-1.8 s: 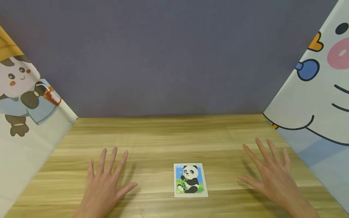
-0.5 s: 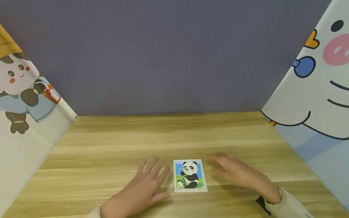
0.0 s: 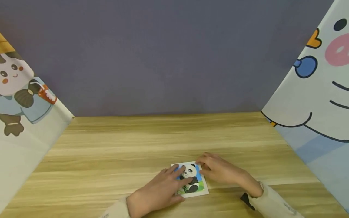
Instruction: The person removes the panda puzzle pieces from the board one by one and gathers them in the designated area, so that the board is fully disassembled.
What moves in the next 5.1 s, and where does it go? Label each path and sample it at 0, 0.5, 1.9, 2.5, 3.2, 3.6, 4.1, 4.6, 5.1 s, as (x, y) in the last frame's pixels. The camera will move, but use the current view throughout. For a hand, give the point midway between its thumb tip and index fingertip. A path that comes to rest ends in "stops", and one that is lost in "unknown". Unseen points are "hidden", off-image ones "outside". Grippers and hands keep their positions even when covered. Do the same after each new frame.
panda ear puzzle piece: (196, 167) (197, 168) (197, 167) (203, 163) (222, 156) (229, 155) (233, 157) stops
left hand: (191, 192) (191, 192) (192, 191) (188, 192) (183, 189) stops
right hand: (199, 169) (200, 172) (199, 169) (206, 164) (225, 156) (232, 155) (237, 158) (237, 159) (232, 154)

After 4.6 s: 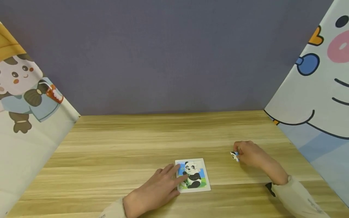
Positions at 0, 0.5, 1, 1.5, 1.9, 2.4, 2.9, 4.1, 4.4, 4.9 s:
panda face puzzle piece: (190, 165) (190, 165) (190, 165) (190, 165) (190, 165) (189, 164) (189, 164) (188, 165) (189, 164) (191, 156)
left hand: (186, 185) (186, 184) (192, 187) (192, 190) stops
right hand: (239, 157) (234, 152) (219, 152) (199, 158) (192, 162) (192, 165) (192, 165) (194, 169) (195, 168) (197, 159)

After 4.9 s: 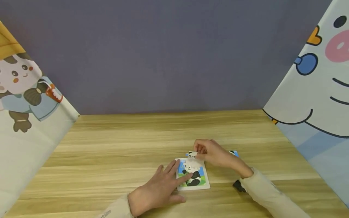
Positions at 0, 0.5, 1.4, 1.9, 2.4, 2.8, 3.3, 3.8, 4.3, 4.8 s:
white panda puzzle board: (193, 174) (192, 174) (192, 173) (192, 174) (193, 174) (192, 174) (187, 174) stops
panda face puzzle piece: (192, 154) (201, 149) (215, 149) (218, 153) (219, 154) stops
right hand: (198, 157) (205, 150) (220, 149) (223, 153) (223, 154) (222, 155) (223, 155) (222, 155) (220, 149) (201, 153)

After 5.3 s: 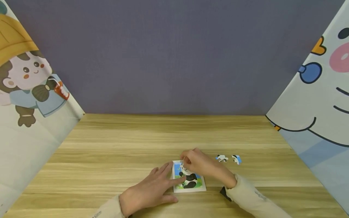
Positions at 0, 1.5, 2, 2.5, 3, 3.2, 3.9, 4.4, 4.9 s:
blue sky corner puzzle piece: (178, 167) (179, 168) (179, 168) (183, 166) (192, 159) (197, 156) (208, 155) (210, 159) (208, 158)
right hand: (183, 164) (181, 167) (180, 167) (185, 164) (194, 158) (199, 156) (211, 154) (213, 157) (210, 158)

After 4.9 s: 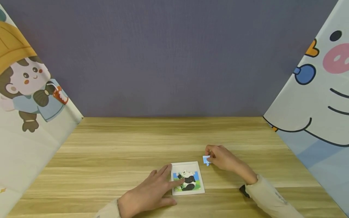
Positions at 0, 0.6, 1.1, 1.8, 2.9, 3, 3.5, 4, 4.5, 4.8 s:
panda shoulder puzzle piece: (194, 176) (194, 176) (194, 176) (194, 176) (194, 175) (194, 176) (195, 175) (199, 170) (214, 170) (220, 170)
left hand: (182, 193) (187, 192) (189, 195) (189, 196) (192, 198) (193, 198) (194, 201) stops
right hand: (209, 159) (208, 160) (209, 160) (198, 167) (194, 175) (195, 175) (197, 178) (204, 171) (219, 172) (225, 172)

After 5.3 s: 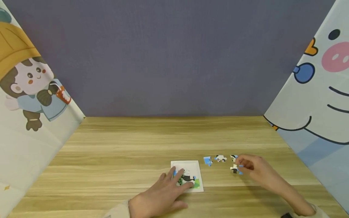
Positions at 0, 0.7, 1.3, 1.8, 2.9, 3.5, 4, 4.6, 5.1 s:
left hand: (192, 197) (184, 199) stops
right hand: (238, 169) (241, 174) (241, 175) (241, 176) (212, 166) (186, 173) (186, 175) (186, 174) (186, 173)

